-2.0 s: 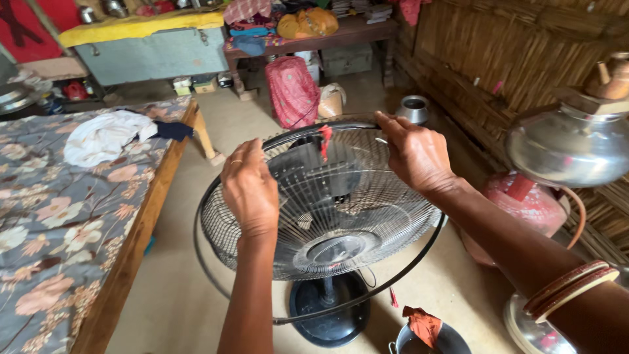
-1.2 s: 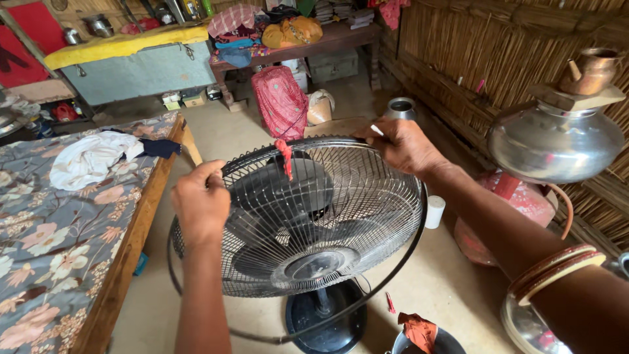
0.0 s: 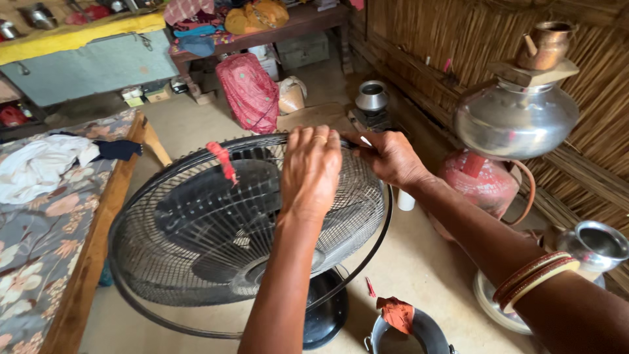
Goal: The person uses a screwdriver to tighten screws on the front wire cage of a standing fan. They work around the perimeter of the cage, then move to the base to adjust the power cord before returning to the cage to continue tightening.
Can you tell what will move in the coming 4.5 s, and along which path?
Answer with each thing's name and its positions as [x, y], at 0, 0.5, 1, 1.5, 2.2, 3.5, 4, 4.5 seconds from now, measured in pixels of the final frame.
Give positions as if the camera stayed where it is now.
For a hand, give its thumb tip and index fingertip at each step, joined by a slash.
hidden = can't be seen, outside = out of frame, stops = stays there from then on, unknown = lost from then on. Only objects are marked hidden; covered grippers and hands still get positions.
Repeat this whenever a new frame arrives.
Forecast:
black plastic fan rim ring: [251, 236] [249, 236] [244, 239] [237, 239] [240, 230] [227, 229] [233, 221] [253, 215]
green-handled screwdriver: [370, 144] [386, 159] [384, 158] [386, 164] [396, 169] [410, 229] [403, 249] [393, 267]
left hand: [326, 145]/[329, 127] [327, 148]/[324, 132] [324, 147]/[324, 132] [345, 152]/[348, 135] [370, 161]/[369, 150] [387, 283]/[384, 275] [359, 296]/[364, 294] [355, 287]/[361, 283]
right hand: [355, 155]/[345, 133] [362, 159]/[342, 140] [370, 168]/[360, 147] [371, 170]/[363, 153] [384, 178]/[380, 158] [392, 224]/[396, 211] [385, 243]/[386, 235] [375, 262]/[377, 257]

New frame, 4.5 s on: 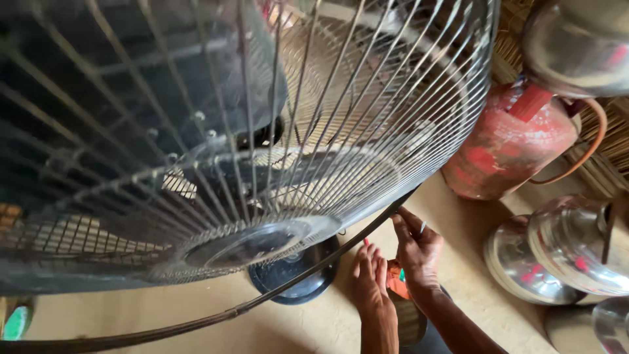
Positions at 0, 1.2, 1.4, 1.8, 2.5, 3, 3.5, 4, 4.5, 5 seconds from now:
black plastic fan rim ring: [206, 138] [245, 186] [254, 195] [254, 195] [254, 195] [260, 139] [242, 115] [267, 79] [270, 63] [289, 42]
green-handled screwdriver: [422, 229] [340, 272] [321, 264] hidden hidden [298, 277] [359, 229] [387, 207] [406, 199] [406, 193]
left hand: [361, 252]/[368, 246] [272, 290]/[273, 266] [264, 282]/[269, 255] [275, 284]/[274, 265] [273, 253]/[277, 245] [263, 280]/[253, 253] [244, 269]/[241, 250] [234, 254]/[236, 237] [236, 245]/[242, 231] [239, 228]/[238, 211]
right hand: [396, 220]/[397, 213] [319, 260]/[312, 254] [296, 266]/[294, 269] [294, 262]/[283, 270] [282, 268]/[282, 274] [307, 286]/[303, 288] [341, 232]/[336, 212] [376, 206]/[388, 183] [384, 191]/[385, 177] [382, 188]/[384, 174]

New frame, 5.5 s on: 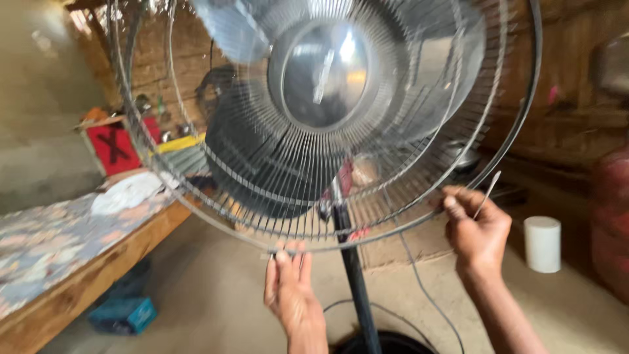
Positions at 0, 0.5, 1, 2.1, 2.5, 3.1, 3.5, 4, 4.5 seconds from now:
black plastic fan rim ring: [329, 74] [308, 91] [317, 92] [307, 109] [305, 112] [313, 122] [306, 135] [309, 135] [309, 129]
green-handled screwdriver: [482, 205] [462, 211] [461, 212] [437, 213] [435, 219] [415, 227] [381, 239] [343, 258] [312, 261]
left hand: [280, 256]/[282, 244] [269, 251]/[268, 240] [268, 249]/[268, 236] [257, 245]/[259, 232] [257, 246]/[260, 230] [262, 243]/[265, 231] [267, 242]/[268, 232] [270, 243]/[273, 232] [268, 245]/[271, 241]
right hand: [446, 197]/[446, 189] [434, 197]/[452, 189] [429, 193]/[432, 191] [425, 190]/[422, 188] [426, 193]/[420, 202] [406, 205]/[399, 219] [380, 217]/[366, 225] [337, 236]/[325, 245] [319, 258]/[319, 267]

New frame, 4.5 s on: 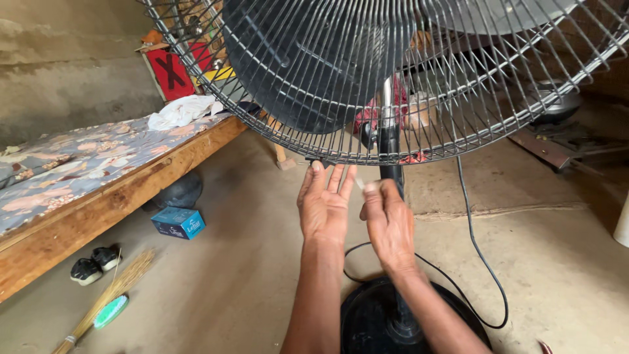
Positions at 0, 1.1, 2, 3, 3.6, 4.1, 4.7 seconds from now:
black plastic fan rim ring: [383, 29] [398, 120] [385, 262] [402, 292] [393, 286] [389, 290] [395, 287]
green-handled screwdriver: [363, 189] [358, 181] [355, 255] [334, 278] [319, 282] [319, 281] [323, 286]
left hand: [317, 164]/[321, 162] [310, 163]/[320, 158] [305, 246]/[317, 252] [307, 265]/[315, 272] [296, 265]/[309, 271] [295, 258]/[310, 263] [294, 257]/[310, 263]
right hand: [372, 186]/[370, 197] [360, 185]/[359, 181] [367, 252]/[362, 259] [335, 282]/[331, 277] [322, 283]/[326, 280] [325, 289]/[323, 286] [323, 293]/[320, 284]

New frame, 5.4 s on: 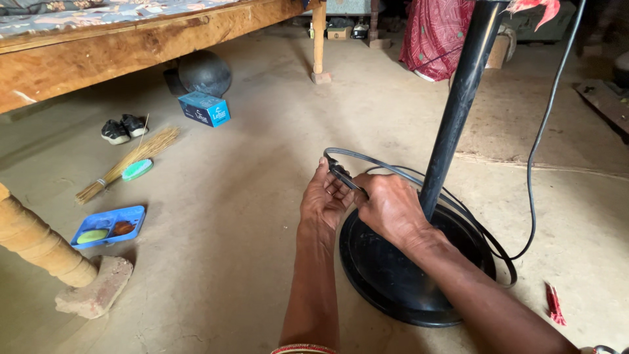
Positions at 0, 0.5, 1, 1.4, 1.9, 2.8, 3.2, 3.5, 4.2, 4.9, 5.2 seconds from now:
green-handled screwdriver: [360, 192] [356, 190] [373, 204] [367, 203] [368, 206] [368, 212] [387, 221] [389, 225] [390, 229] [366, 215] [366, 211]
left hand: [322, 158]/[337, 170] [336, 165]/[341, 174] [334, 173]/[343, 181] [340, 178]/[350, 186] [345, 186]/[352, 193] [348, 188]/[355, 196] stops
right hand: [358, 195]/[355, 186] [357, 199]/[363, 201] [370, 197]/[364, 200] [363, 206]/[368, 204] [371, 214]/[376, 216] [377, 216]/[382, 219] [380, 211]/[373, 219] [377, 215]/[380, 222] [379, 222]/[381, 229] [372, 226]/[380, 229] [372, 224]/[381, 231]

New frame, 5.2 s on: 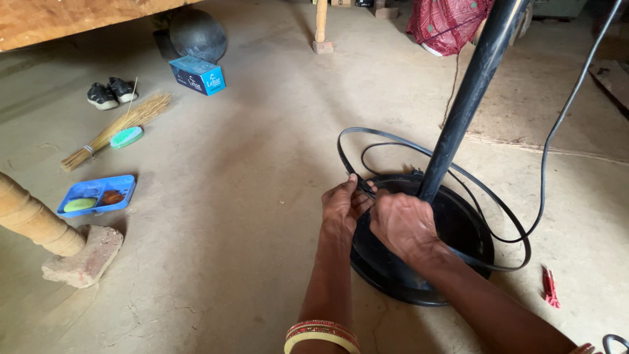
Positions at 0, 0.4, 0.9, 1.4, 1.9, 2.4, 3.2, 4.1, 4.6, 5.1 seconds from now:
black plastic fan rim ring: [434, 199] [432, 191] [425, 197] [426, 197] [429, 194] [430, 194] [425, 196] [428, 189] [434, 187] [426, 181]
green-handled screwdriver: [374, 196] [382, 204] [377, 197] [371, 192] [378, 198] [373, 193] [370, 191] [378, 189] [393, 207] [381, 191]
right hand: [379, 210]/[387, 217] [380, 196]/[378, 205] [381, 204]/[387, 204] [376, 204]/[387, 209] [384, 204]/[381, 218] [378, 201]/[382, 206] [377, 206]/[385, 209] [386, 198]/[395, 200] [376, 192]/[375, 200] [387, 196]/[395, 195]

